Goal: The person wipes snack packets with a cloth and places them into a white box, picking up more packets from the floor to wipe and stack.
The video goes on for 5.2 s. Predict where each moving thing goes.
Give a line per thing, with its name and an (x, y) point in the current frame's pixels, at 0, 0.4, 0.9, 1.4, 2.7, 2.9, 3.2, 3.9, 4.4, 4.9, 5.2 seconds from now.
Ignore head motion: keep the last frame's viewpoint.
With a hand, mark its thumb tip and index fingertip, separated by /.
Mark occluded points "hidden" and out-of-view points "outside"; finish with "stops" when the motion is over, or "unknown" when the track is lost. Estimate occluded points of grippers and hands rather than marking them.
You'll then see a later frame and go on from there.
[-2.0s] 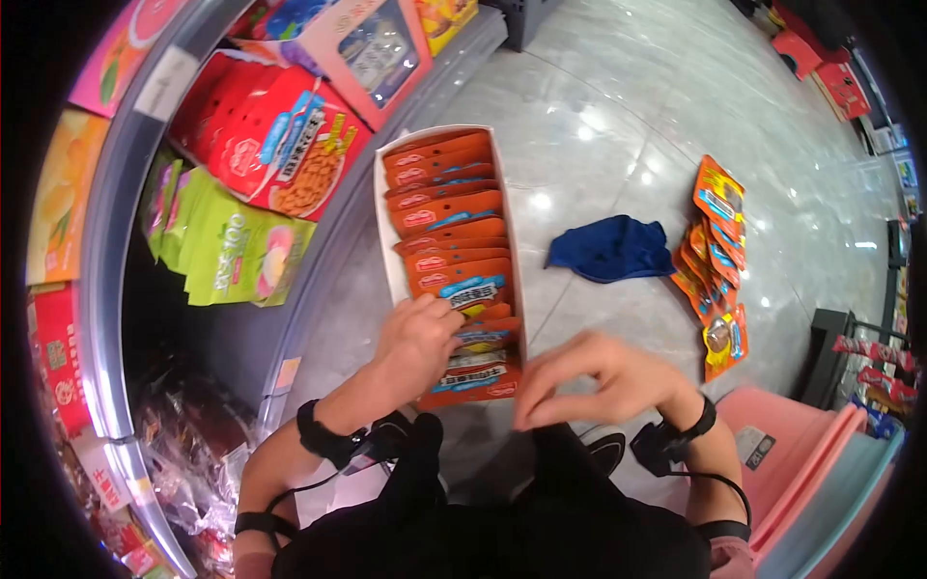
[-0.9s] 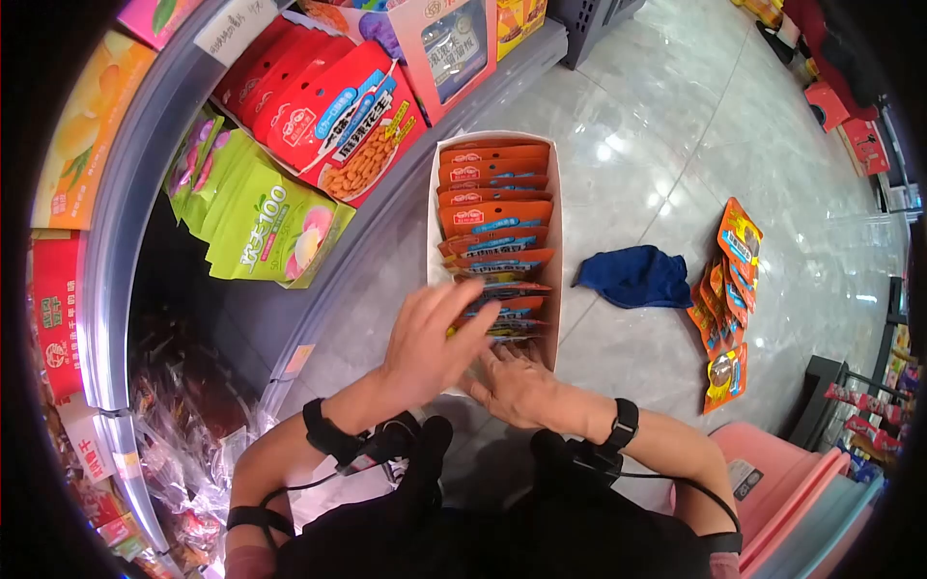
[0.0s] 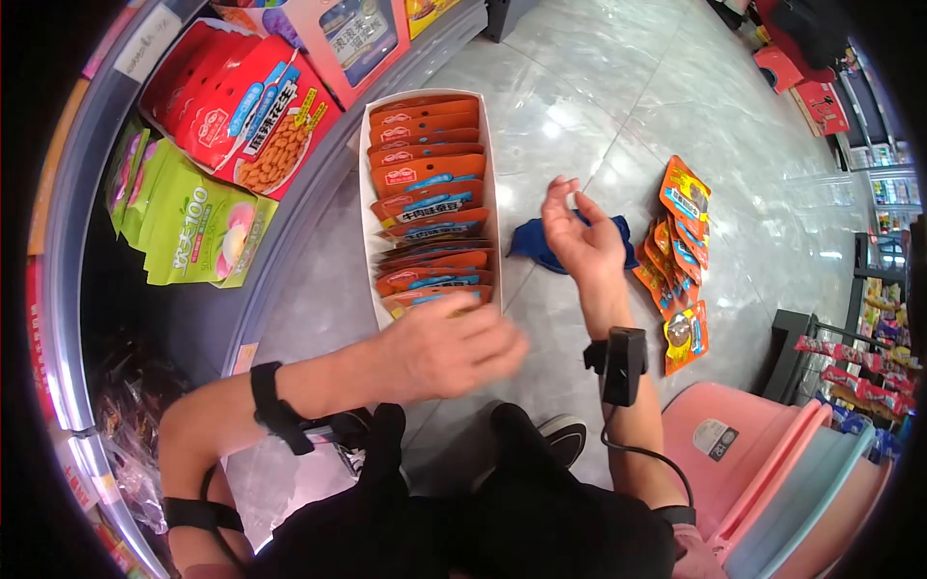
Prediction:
blue cloth: (539, 243) (539, 243) (539, 243) (539, 243) (539, 243) (539, 243) (572, 240) (452, 283) (528, 228) (599, 220) (599, 220)
bunch of orange snack packets: (687, 194) (687, 194) (687, 194) (682, 195) (483, 373) (481, 369) (458, 298) (481, 242) (492, 348) (457, 257) (467, 257)
left hand: (487, 360)/(510, 339) (608, 370)/(624, 352) (613, 374)/(627, 356) (430, 353)/(463, 327) (495, 408)/(494, 351) (481, 368)/(484, 349) (449, 320)/(453, 298) (448, 333)/(461, 318) (479, 364)/(490, 335) (454, 279)/(448, 252) (476, 313)/(471, 279)
right hand: (576, 195)/(567, 181) (542, 188)/(537, 180) (552, 180)/(558, 160) (677, 208)/(702, 221) (526, 363)/(490, 339) (530, 315)/(503, 279) (564, 235)/(575, 209) (454, 312)/(436, 252) (545, 228)/(554, 206) (500, 312)/(515, 282) (518, 291)/(535, 262)

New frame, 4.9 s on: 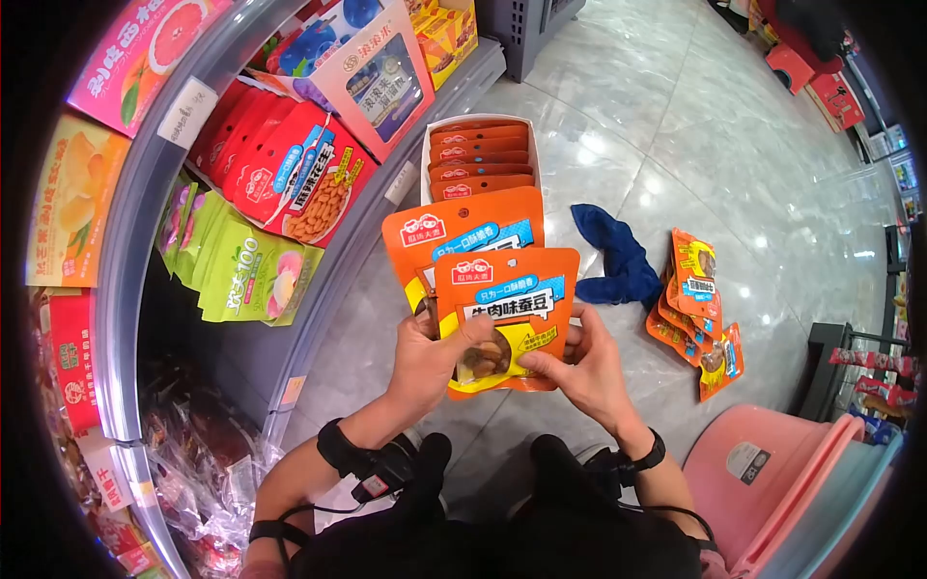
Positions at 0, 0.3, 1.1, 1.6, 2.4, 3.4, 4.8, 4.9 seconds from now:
blue cloth: (617, 261) (617, 261) (493, 296) (488, 337) (618, 263) (557, 243) (567, 268) (567, 268)
bunch of orange snack packets: (490, 301) (499, 300) (474, 260) (487, 265) (426, 305) (516, 384) (476, 348) (482, 350)
left hand: (486, 323)/(481, 298) (506, 352)/(502, 320) (472, 307)/(480, 285) (457, 290)/(483, 283) (431, 303)/(451, 331) (509, 343)/(528, 361) (455, 359)/(441, 316) (454, 358)/(444, 321)
right hand: (529, 351)/(544, 322) (545, 331)/(561, 303) (507, 358)/(513, 300) (528, 374)/(493, 357) (620, 288)/(629, 263) (585, 250)/(590, 217) (512, 368)/(537, 305) (520, 361)/(536, 307)

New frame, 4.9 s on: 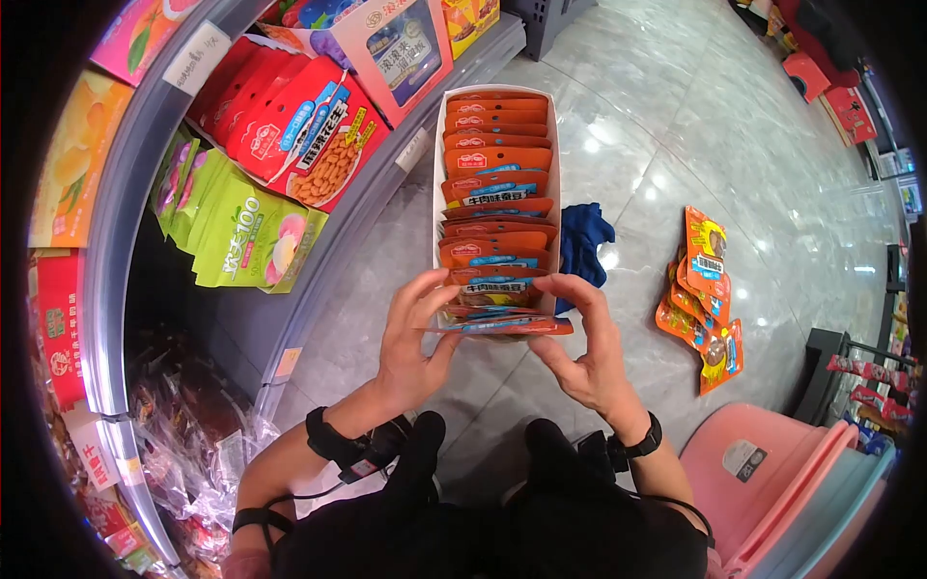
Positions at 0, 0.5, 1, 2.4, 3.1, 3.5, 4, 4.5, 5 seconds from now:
white box of snack packets: (497, 210) (497, 210) (497, 210) (495, 209) (495, 207) (495, 207) (505, 189) (525, 185) (525, 185)
bunch of orange snack packets: (500, 321) (486, 341) (500, 335) (482, 296) hidden hidden hidden (510, 299) (510, 299)
orange snack packet: (705, 248) (705, 248) (705, 248) (705, 248) (705, 248) (707, 245) (705, 248) (645, 297) (522, 378)
left hand: (461, 332)/(455, 291) (455, 345)/(454, 324) (464, 358)/(475, 329) (479, 360)/(492, 340) (503, 301)/(533, 239) (504, 324)/(521, 274) (510, 305)/(551, 263) (569, 439)/(607, 375) (515, 391)/(524, 377)
right hand: (533, 338)/(553, 282) (522, 340)/(521, 319) (535, 355)/(530, 329) (505, 320)/(499, 307) (649, 278)/(662, 251) (701, 262)/(719, 283) (695, 272)/(708, 284) (598, 409)/(579, 401) (571, 289)/(574, 264)

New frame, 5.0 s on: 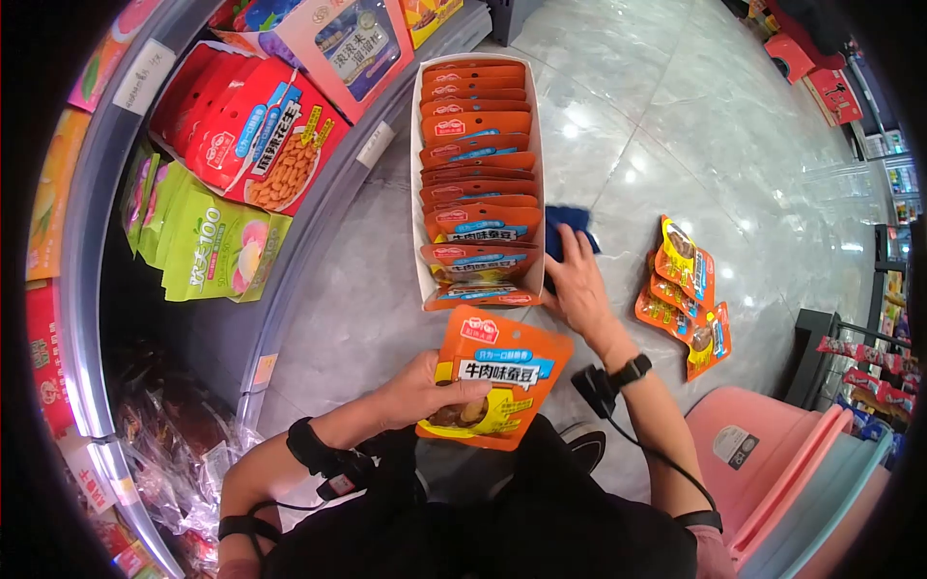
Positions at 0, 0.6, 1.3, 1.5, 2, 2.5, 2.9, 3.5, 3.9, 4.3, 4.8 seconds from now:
blue cloth: (568, 232) (501, 345) (502, 350) (581, 317) (600, 310) (600, 310) (590, 317) (523, 323) (649, 256) stops
orange snack packet: (495, 376) (492, 412) (470, 270) (462, 271) (516, 326) (564, 377) (497, 204) (501, 392) (531, 338) (595, 326) (589, 233)
orange snack packet: (684, 261) (684, 261) (684, 261) (684, 261) (678, 262) (509, 312) (480, 299) (528, 343) (532, 337) (594, 326) (603, 238)
left hand: (488, 391)/(498, 375) (500, 395)/(514, 358) (439, 295)/(463, 276) (427, 285)/(456, 271) (487, 327)/(482, 267) (476, 334)/(489, 324) (471, 338)/(471, 299) (502, 388)/(509, 356) (508, 365)/(466, 251) (494, 350)/(489, 287) (477, 347)/(472, 300)
right hand: (546, 279)/(547, 254) (510, 331)/(503, 296) (501, 395)/(480, 375) (577, 363)/(576, 336) (692, 280)/(697, 246) (612, 323)/(608, 298) (603, 303)/(607, 291) (524, 319)/(523, 282) (602, 332)/(602, 288) (593, 364)/(616, 312) (566, 278)/(605, 227)

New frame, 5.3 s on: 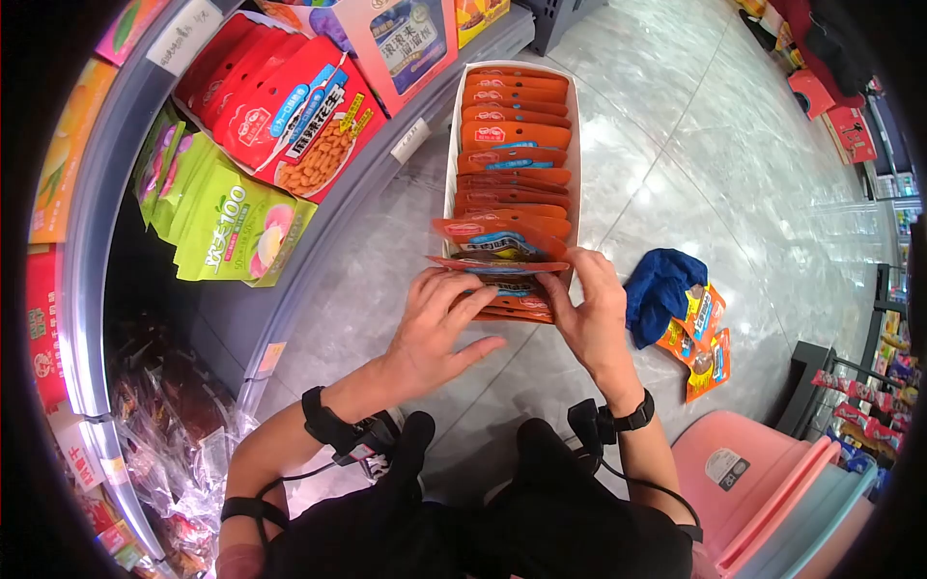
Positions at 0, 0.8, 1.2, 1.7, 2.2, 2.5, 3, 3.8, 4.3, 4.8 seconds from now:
blue cloth: (660, 292) (660, 285) (597, 335) (597, 335) (597, 335) (597, 335) (597, 335) (597, 335) (597, 335) (590, 318)
orange snack packet: (501, 249) (519, 240) stops
pair of orange snack packets: (694, 318) (694, 318) (694, 318) (691, 282) (693, 301) (647, 369) (596, 386) (615, 352) (584, 369) (558, 385)
orange snack packet: (707, 365) (707, 365) (707, 365) (707, 365) (707, 365) (707, 365) (714, 362) (550, 394) (570, 388) (530, 427)
left hand: (495, 344)/(491, 293) (521, 261)/(540, 173) (529, 334)/(544, 285) (523, 407)/(554, 425) (531, 420)/(559, 414) (553, 414)/(553, 341) (535, 414)/(543, 389) (537, 368)/(565, 380) (550, 413)/(558, 388) (506, 440)/(521, 394)
right hand: (539, 290)/(559, 252) (647, 295)/(670, 276) (643, 353)/(647, 349) (691, 282)/(680, 298) (683, 315)/(692, 315) (630, 376)/(639, 351) (689, 352)/(713, 339) (584, 446)/(560, 439) (544, 443)/(560, 401) (584, 344)/(580, 320)

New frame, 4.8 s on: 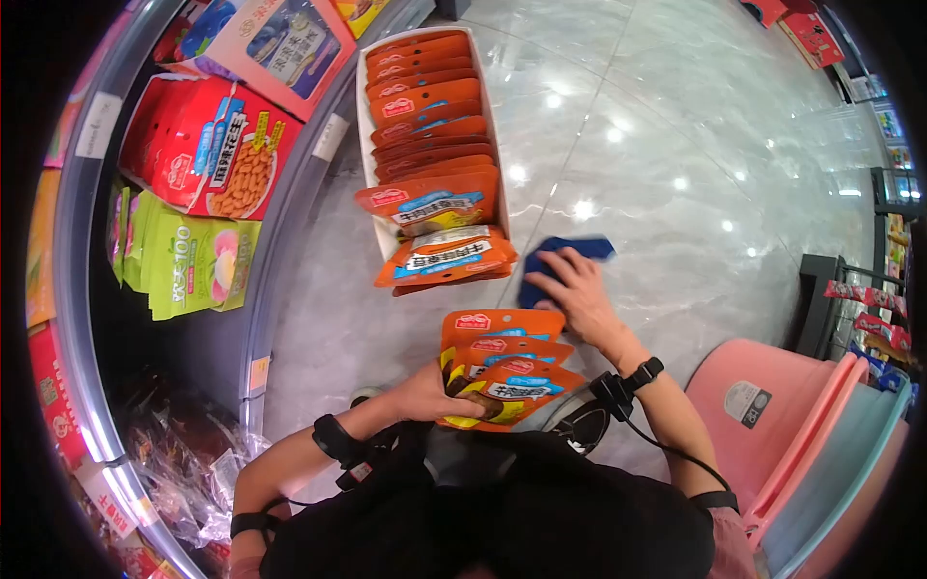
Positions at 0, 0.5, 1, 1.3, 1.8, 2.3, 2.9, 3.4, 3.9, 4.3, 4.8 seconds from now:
blue cloth: (556, 266) (547, 313) (578, 269) (585, 313) (574, 341) (633, 262) (633, 262) (633, 262) (633, 262) (633, 262) hidden
pair of orange snack packets: (497, 342) (576, 349) (588, 301) (618, 236) (636, 245) (697, 270) (669, 228) (680, 199) (660, 207) (665, 242) (696, 273)
orange snack packet: (514, 392) (529, 388) (544, 383) (538, 377) (586, 298) (586, 366) (593, 364) (596, 317) (606, 309) (708, 283) hidden
left hand: (485, 411)/(495, 359) (528, 391)/(528, 329) (512, 392)/(523, 343) (536, 362)/(531, 308) (545, 331)/(546, 290) (555, 372)/(572, 352) (553, 343)/(549, 323) (558, 336)/(555, 298) (543, 321)/(546, 295) (535, 315)/(546, 296) (551, 342)/(562, 316)
right hand: (556, 294)/(544, 270) (514, 359)/(519, 304) (587, 250)/(579, 253) (572, 342)/(592, 283) (555, 386)/(541, 366) (664, 285)/(600, 268) (624, 348)/(600, 341) (587, 330)/(600, 293) (609, 320)/(610, 294) (712, 293)/(706, 274) (619, 334)/(608, 317)

